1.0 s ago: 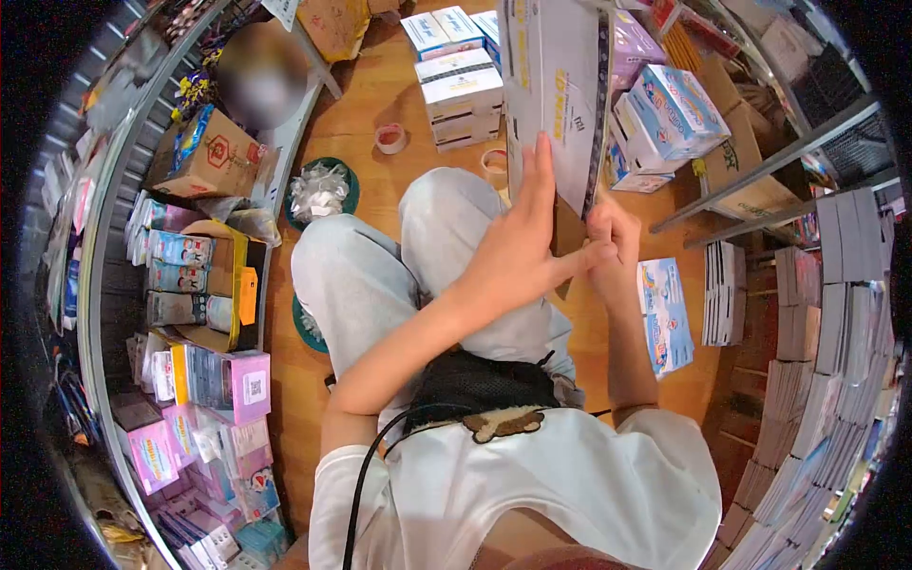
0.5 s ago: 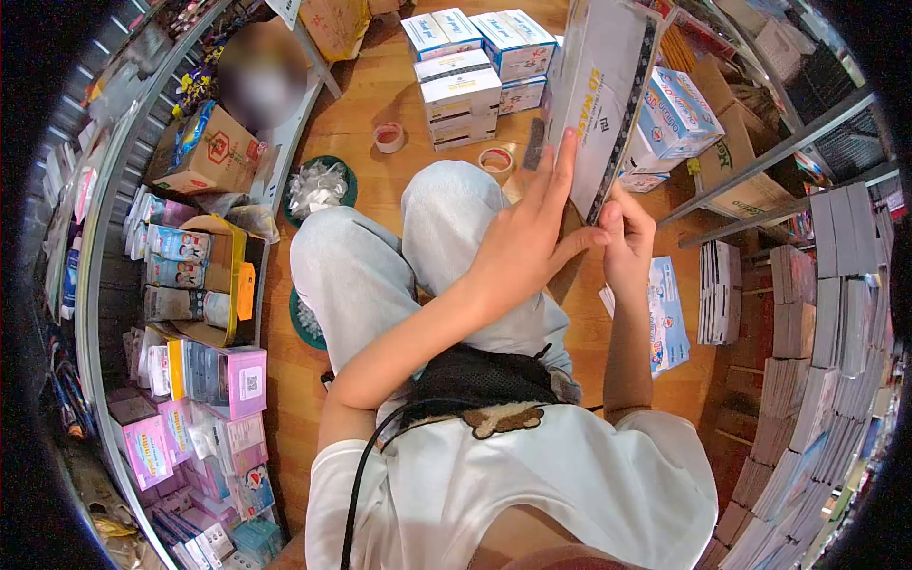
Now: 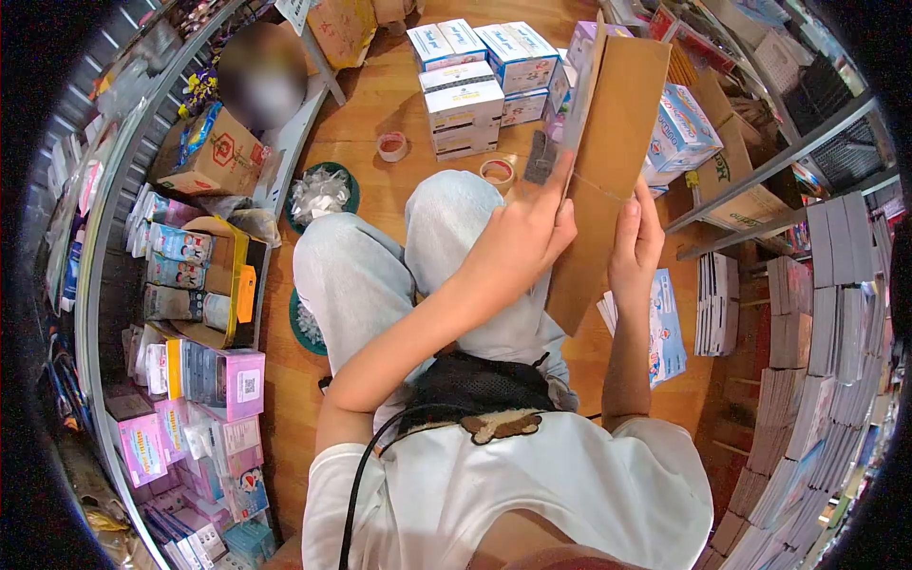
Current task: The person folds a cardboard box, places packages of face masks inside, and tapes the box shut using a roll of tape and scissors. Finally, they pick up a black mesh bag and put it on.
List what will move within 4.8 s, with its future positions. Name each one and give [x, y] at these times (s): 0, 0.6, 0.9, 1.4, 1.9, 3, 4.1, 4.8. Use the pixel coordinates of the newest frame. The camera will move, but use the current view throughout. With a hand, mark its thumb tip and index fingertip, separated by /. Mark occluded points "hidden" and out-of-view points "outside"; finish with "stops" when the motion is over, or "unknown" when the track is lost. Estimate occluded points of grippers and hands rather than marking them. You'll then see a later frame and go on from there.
cardboard box with white printed exterior: [606, 150] [561, 103] [436, 75] [374, 136] [407, 202] [419, 200] [427, 211] [427, 212]
left hand: [572, 220]/[559, 150] [440, 53]/[435, 25] [285, 4]/outside [294, 107]/[297, 90] [360, 176]/[368, 155] [410, 197]/[417, 187] [410, 229]/[424, 216] [420, 228]/[424, 227]
right hand: [628, 198]/[628, 167] [678, 118]/[680, 102] [597, 46]/[595, 49] [483, 126]/[487, 135] [490, 226]/[490, 230] [439, 203]/[445, 204] [452, 213]/[463, 215] [449, 213]/[457, 214]

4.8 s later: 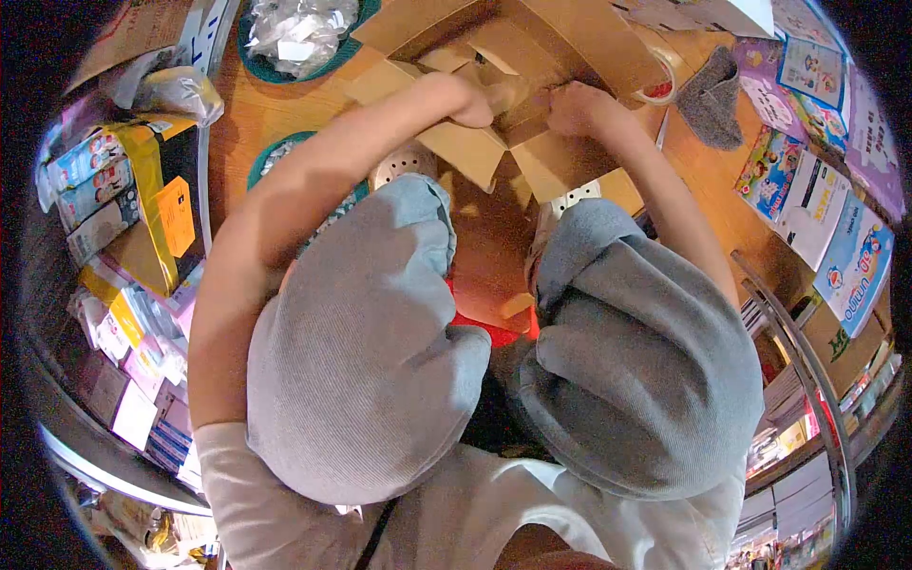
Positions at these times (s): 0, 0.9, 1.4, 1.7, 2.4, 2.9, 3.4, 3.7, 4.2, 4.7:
cardboard box with white printed exterior: [506, 85] [502, 97] [501, 104] [500, 108] [497, 102] [494, 105] [493, 96] [490, 98] [457, 123] [457, 123]
black and white face mask package: [148, 216] [148, 216] [148, 216] [148, 216] [148, 216] [148, 216] [148, 216] [148, 216] [147, 205] [91, 315]
left hand: [484, 118]/[490, 103] [489, 154]/[489, 146] [463, 107]/[496, 91] [466, 107]/[495, 91] [450, 113]/[469, 94] [449, 119]/[467, 94] [472, 121]/[475, 120] [111, 204]/[127, 187] [179, 198]/[175, 211] [105, 354]/[93, 329]
right hand: [547, 114]/[557, 113] [532, 126]/[531, 98] [534, 121]/[531, 100] [518, 116]/[507, 95] [517, 126]/[499, 101] [515, 125]/[495, 99] [514, 143]/[507, 90] [512, 140]/[509, 99] [522, 56]/[512, 35] [110, 429]/[58, 336]

